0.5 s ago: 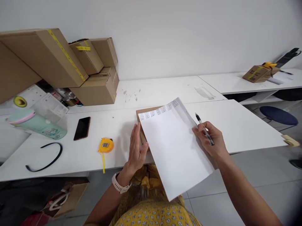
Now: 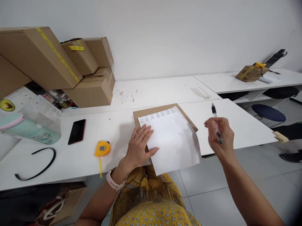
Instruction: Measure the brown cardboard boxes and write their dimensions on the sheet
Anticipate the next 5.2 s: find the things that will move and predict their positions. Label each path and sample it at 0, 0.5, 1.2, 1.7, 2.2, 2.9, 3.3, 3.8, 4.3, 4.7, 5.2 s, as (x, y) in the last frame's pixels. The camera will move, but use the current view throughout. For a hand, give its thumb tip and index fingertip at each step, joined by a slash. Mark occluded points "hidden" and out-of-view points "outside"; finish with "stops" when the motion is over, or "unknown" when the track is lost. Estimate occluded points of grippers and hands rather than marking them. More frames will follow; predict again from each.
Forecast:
black and clear pen: (217, 123) (168, 113) (158, 109) (156, 110) (155, 110) (154, 110) (156, 110) stops
left hand: (158, 147)/(155, 131) (158, 147)/(154, 132) (146, 147)/(149, 134) stops
right hand: (206, 122)/(206, 123) (161, 102)/(155, 112) (141, 116)/(146, 119) (141, 119)/(146, 121) (140, 120)/(146, 122) (141, 121)/(146, 122) stops

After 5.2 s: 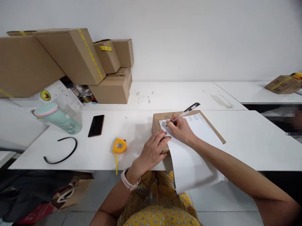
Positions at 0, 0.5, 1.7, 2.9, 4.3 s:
right hand: (167, 122)/(172, 125) (167, 122)/(172, 125) (168, 123)/(172, 125) (169, 122)/(172, 125) (215, 140)/(213, 134)

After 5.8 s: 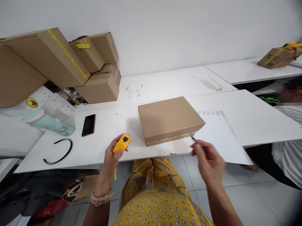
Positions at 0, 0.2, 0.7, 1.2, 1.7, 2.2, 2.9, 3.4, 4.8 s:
yellow tape measure: (122, 143) (146, 152) (138, 137) (122, 126) (124, 123) (124, 123) (120, 122) (120, 122) (175, 152)
left hand: (124, 146)/(123, 135) (142, 161)/(148, 141) (135, 144)/(144, 131) (119, 124)/(127, 125) (122, 123)/(128, 123) (122, 123)/(130, 123) (117, 121)/(124, 122) (118, 121)/(125, 122) (184, 152)/(178, 140)
right hand: (194, 145)/(191, 139) (168, 143)/(155, 147) (188, 113)/(192, 123) (187, 108)/(192, 116) (186, 109)/(188, 111) (186, 111)/(185, 113) (184, 111)/(182, 110) (184, 112)/(182, 109) (162, 103)/(161, 108)

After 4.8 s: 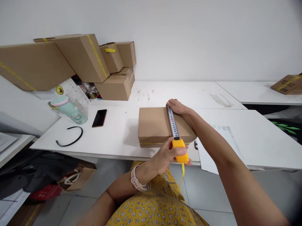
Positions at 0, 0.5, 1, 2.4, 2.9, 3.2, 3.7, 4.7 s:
yellow tape measure: (180, 151) (180, 149) (180, 149) (153, 163) (135, 134) (137, 122) (162, 144) (164, 136)
brown cardboard box with yellow tape: (164, 126) (164, 126) (164, 126) (164, 126) (165, 120) (167, 119) (165, 114) (164, 106)
left hand: (189, 151)/(184, 142) (187, 147)/(183, 143) (187, 149)/(181, 143) (159, 181)/(159, 151) (141, 140)/(136, 127) (142, 127)/(139, 115) (169, 154)/(168, 138) (170, 139)/(168, 131)
right hand: (173, 107)/(171, 112) (167, 107)/(168, 110) (165, 104)/(168, 108) (214, 139)/(208, 139) (185, 128)/(184, 120) (191, 106)/(189, 115) (178, 95)/(183, 104) (175, 92)/(167, 87)

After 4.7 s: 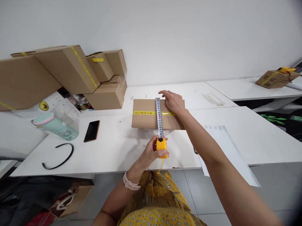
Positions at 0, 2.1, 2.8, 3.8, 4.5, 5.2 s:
yellow tape measure: (161, 148) (154, 168) (158, 188) (113, 146) (110, 147) (110, 147)
brown cardboard box with yellow tape: (158, 114) (159, 127) (158, 128) (158, 128) (158, 127) (174, 128)
white sheet of paper: (224, 153) (224, 153) (224, 153) (224, 153) (224, 153) (217, 149)
black and clear pen: (195, 150) (195, 150) (195, 150) (227, 146) (189, 143) (250, 157)
left hand: (168, 152)/(165, 140) (162, 185)/(158, 156) (156, 202)/(158, 168) (123, 144)/(112, 134) (145, 141)/(135, 138) (129, 142)/(126, 134)
right hand: (168, 98)/(159, 94) (156, 120)/(161, 117) (179, 159)/(177, 167) (213, 139)/(213, 141) (175, 142)/(182, 140) (234, 150)/(236, 153)

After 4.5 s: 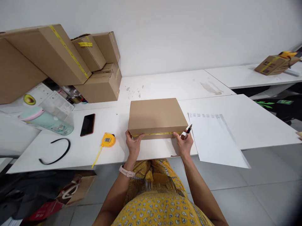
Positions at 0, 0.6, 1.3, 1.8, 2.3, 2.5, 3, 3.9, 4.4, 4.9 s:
brown cardboard box with yellow tape: (156, 118) (172, 118) stops
white sheet of paper: (215, 139) (213, 137) (197, 139) (180, 140) (183, 144) (183, 144) (183, 144) (177, 134) (174, 127) (175, 128)
black and clear pen: (187, 132) (245, 143) (237, 140) (227, 137) (260, 129) (242, 114) (192, 111) (198, 105) (172, 105) (172, 102)
left hand: (143, 133)/(133, 130) (127, 134)/(124, 127) (142, 129)/(140, 121) (140, 127)/(139, 118) (180, 149)/(178, 124) (181, 150)/(178, 124) (181, 150)/(179, 124) (168, 144)/(167, 127) (170, 140)/(167, 125) (161, 150)/(165, 127)
right hand: (174, 132)/(180, 130) (230, 137)/(231, 139) unknown

